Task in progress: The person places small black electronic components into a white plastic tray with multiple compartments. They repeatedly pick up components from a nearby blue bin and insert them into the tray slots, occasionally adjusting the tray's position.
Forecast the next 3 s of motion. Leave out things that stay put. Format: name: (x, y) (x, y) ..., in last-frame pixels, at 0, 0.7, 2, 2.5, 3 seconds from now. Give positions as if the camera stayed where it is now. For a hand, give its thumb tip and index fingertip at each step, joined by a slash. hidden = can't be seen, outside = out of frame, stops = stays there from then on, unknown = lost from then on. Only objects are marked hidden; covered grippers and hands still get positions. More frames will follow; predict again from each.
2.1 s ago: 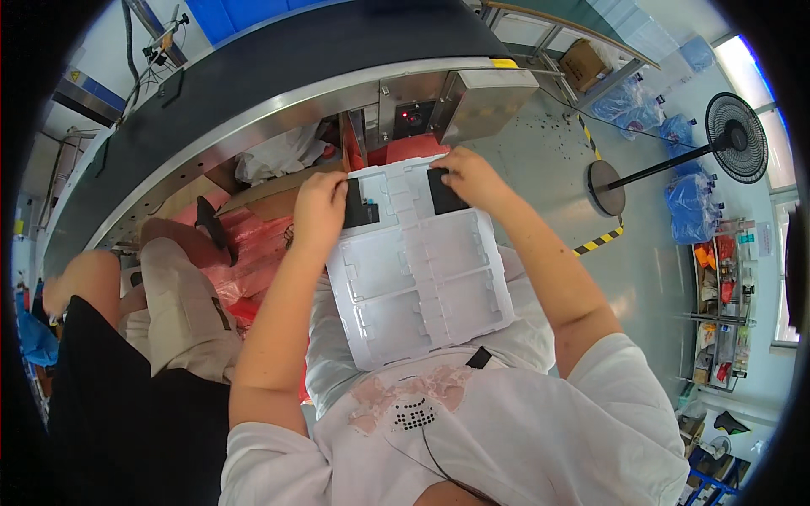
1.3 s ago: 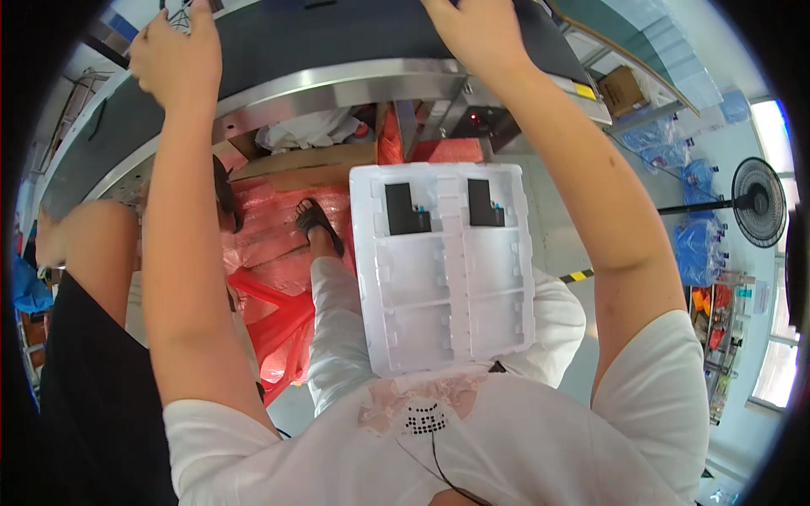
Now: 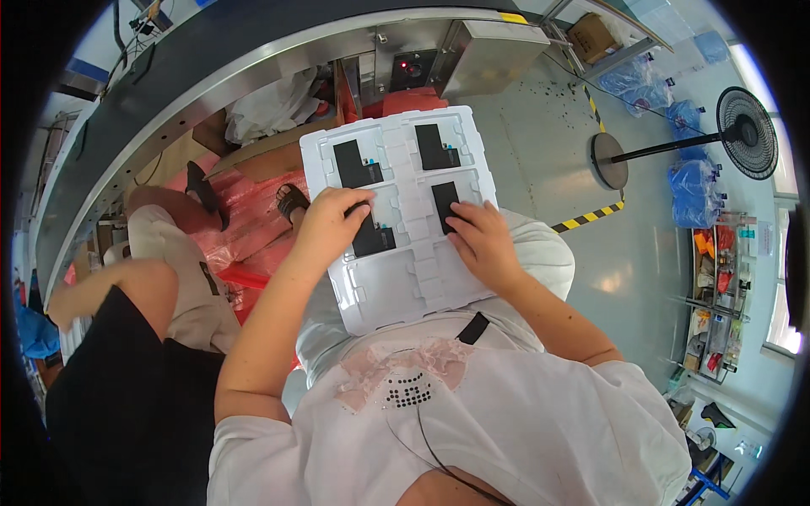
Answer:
white plastic compartment tray: hidden (46, 240) (46, 240) (46, 240) (320, 229)
left hand: (367, 210)/(372, 195) (279, 110)/(262, 82) (384, 286)/(381, 263) (126, 196)/(165, 172) (210, 268)/(221, 254)
right hand: (456, 238)/(450, 221) outside (477, 263)/(467, 248) (485, 279)/(488, 261) (504, 228)/(510, 211)

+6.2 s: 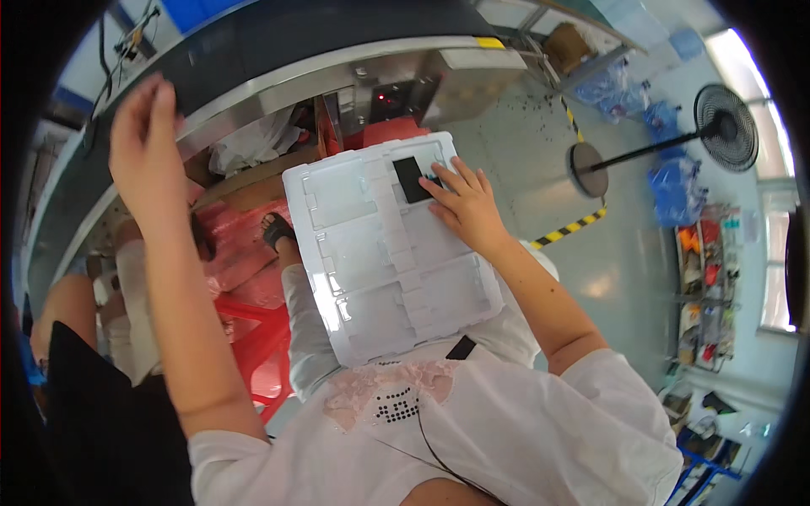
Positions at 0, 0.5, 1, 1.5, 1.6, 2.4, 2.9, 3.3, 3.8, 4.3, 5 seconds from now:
white plastic compartment tray: (390, 247) (390, 247) (390, 247) (368, 244) (366, 244) (386, 250) stops
black L-shaped battery: hidden (320, 212) (312, 193) (325, 196) stops
black L-shaped battery: hidden hidden hidden hidden hidden outside (407, 118) (416, 233) (428, 238) stops
black L-shaped battery: hidden hidden hidden hidden hidden hidden (183, 79) (336, 263) (346, 267) stops
left hand: (163, 85)/(160, 77) (293, 192)/(286, 176) (283, 195)/(263, 179) (242, 219)/(248, 230) (248, 225)/(250, 238) (138, 76)/(93, 110) (181, 75)/(161, 72) (325, 249)/(323, 230) (238, 161)/(221, 144) (86, 133)/(58, 182) (112, 116)/(91, 137)
right hand: (434, 209)/(423, 186) (466, 230)/(479, 210) (461, 214)/(451, 217) (437, 246)/(434, 234) (431, 242)/(432, 236) outside (427, 107)/(417, 91) (425, 250)/(419, 227) (414, 179)/(415, 162) (202, 22)/(237, 10) (469, 168)/(466, 142)

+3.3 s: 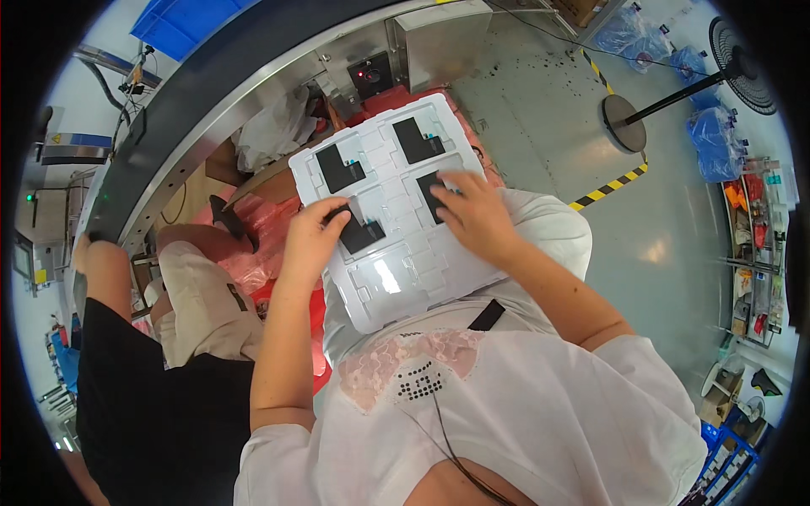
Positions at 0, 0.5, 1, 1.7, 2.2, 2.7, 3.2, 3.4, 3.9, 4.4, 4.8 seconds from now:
black L-shaped battery: hidden hidden hidden (427, 150) (498, 200) (470, 253) (465, 259) stops
black L-shaped battery: hidden hidden hidden (136, 127) (149, 83) (386, 288) (389, 295) (395, 292) stops
left hand: (346, 218)/(343, 201) (252, 148)/(235, 136) (122, 148)/(101, 191) (144, 130)/(128, 150) (143, 102)/(129, 101) (355, 287)/(362, 259) (355, 282)/(368, 257) (366, 279)/(358, 254) (429, 123)/(461, 128) (420, 121)/(441, 126) (443, 149)/(454, 124)
right hand: (444, 214)/(435, 191) (400, 138)/(393, 122) (203, 43)/(233, 25) (447, 119)/(442, 95) (494, 188)/(483, 173) (475, 258)/(472, 247) (477, 258)/(477, 248) (495, 218)/(507, 197) (526, 182)/(515, 178) (504, 181)/(496, 180) (482, 199)/(476, 200)

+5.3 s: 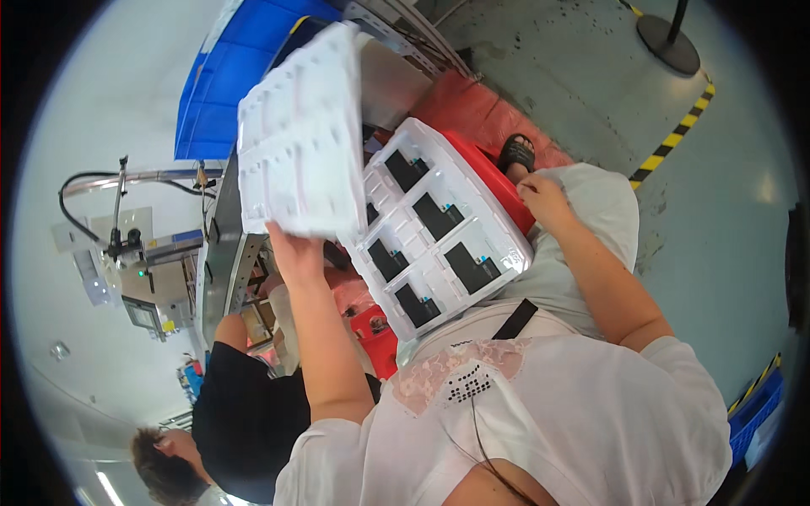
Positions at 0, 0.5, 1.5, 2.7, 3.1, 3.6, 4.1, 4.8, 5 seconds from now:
white plastic compartment tray: (301, 139) (414, 241) (420, 235) stops
black L-shaped battery: hidden hidden hidden (369, 215) (352, 225) stops
black L-shaped battery: hidden hidden (235, 156) (404, 167) (393, 179) stops
black L-shaped battery: hidden hidden hidden hidden hidden hidden (283, 170) (442, 206) (440, 214)
left hand: (267, 218)/(282, 199) (358, 265)/(365, 259) (204, 217)/(200, 218) (380, 215)/(360, 200) (283, 217)/(266, 211) (214, 225)/(209, 248) (213, 217)/(209, 219) (401, 265)/(382, 242) (424, 278)/(391, 252)
right hand: (518, 188)/(518, 189) (469, 189)/(479, 178) (255, 135)/(261, 119) (433, 204)/(415, 186) (347, 176)/(339, 172) (244, 134)/(248, 115) (273, 169)/(274, 162) (454, 225)/(433, 201) (459, 249)/(446, 230)

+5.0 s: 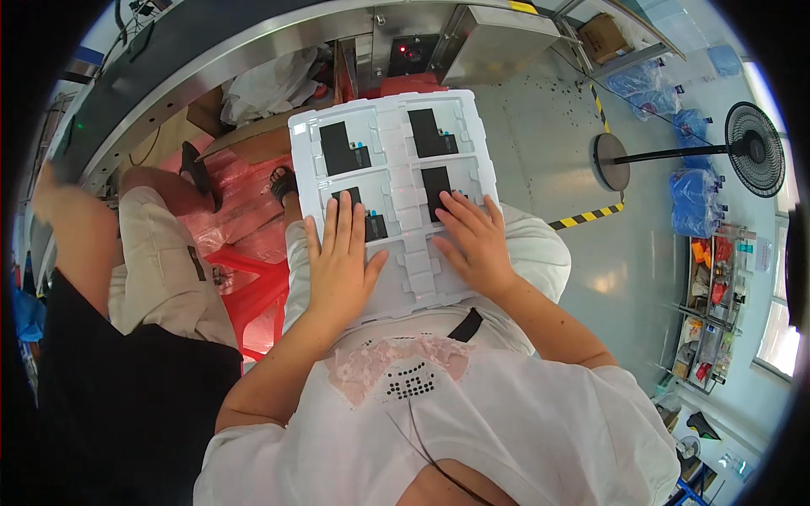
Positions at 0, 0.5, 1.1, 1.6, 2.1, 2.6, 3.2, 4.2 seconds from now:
black L-shaped battery: hidden hidden (120, 61) (151, 36) (374, 305) (378, 287) (367, 287) hidden
black L-shaped battery: hidden hidden hidden hidden (456, 266) (455, 249) (442, 249) hidden
white plastic compartment tray: hidden (66, 169) (66, 169) (66, 169) (66, 169) (66, 169) (164, 66) (400, 207)
left hand: (384, 252)/(359, 205) (142, 28)/(99, 70) (130, 54)/(95, 89) (161, 29)/(154, 26) (362, 285)/(364, 264) (358, 271)/(363, 253) (139, 115)/(155, 107) (287, 227)/(288, 222)
right hand: (441, 239)/(442, 215) (424, 226)/(421, 215) outside outside (466, 258)/(448, 245) (455, 291)/(461, 268) (452, 287)/(451, 271) (476, 210)/(477, 194)

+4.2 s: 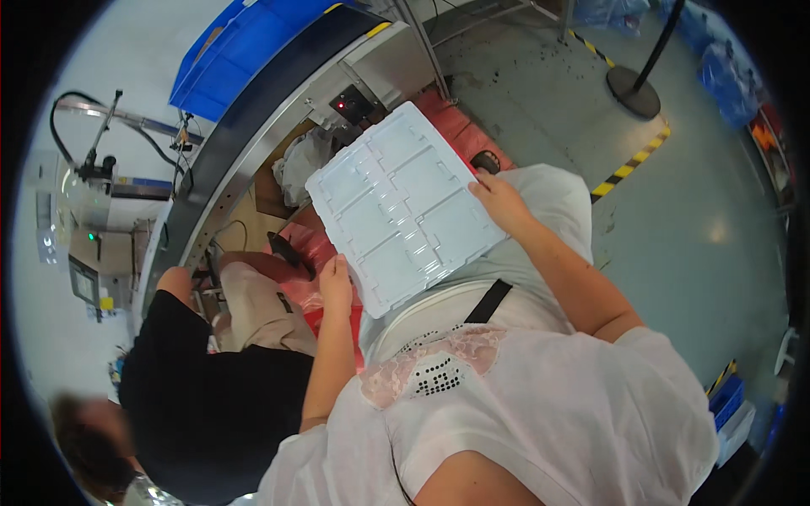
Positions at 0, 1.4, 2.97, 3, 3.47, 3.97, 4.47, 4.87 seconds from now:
black L-shaped battery: hidden (198, 161) (345, 183) stops
black L-shaped battery: hidden (248, 89) (388, 148) stops
black L-shaped battery: hidden hidden (169, 203) (169, 203) (224, 206) (296, 213) (372, 222) (372, 221)
black L-shaped battery: hidden hidden (197, 154) (197, 154) (249, 145) (331, 140) (416, 183) (416, 179)
left hand: (340, 255)/(345, 254) (203, 160)/(192, 176) (262, 170)/(244, 165) (239, 168)/(223, 165) (195, 166)/(184, 187) (204, 154)/(202, 156) (365, 211)/(359, 199) (379, 224)/(363, 204)
right hand: (470, 186)/(474, 175) (251, 97)/(268, 74) (308, 105)/(304, 99) (288, 99)/(283, 94) (238, 101)/(249, 89) (365, 110)/(357, 99) (441, 209)/(433, 192) (397, 151)/(403, 139)

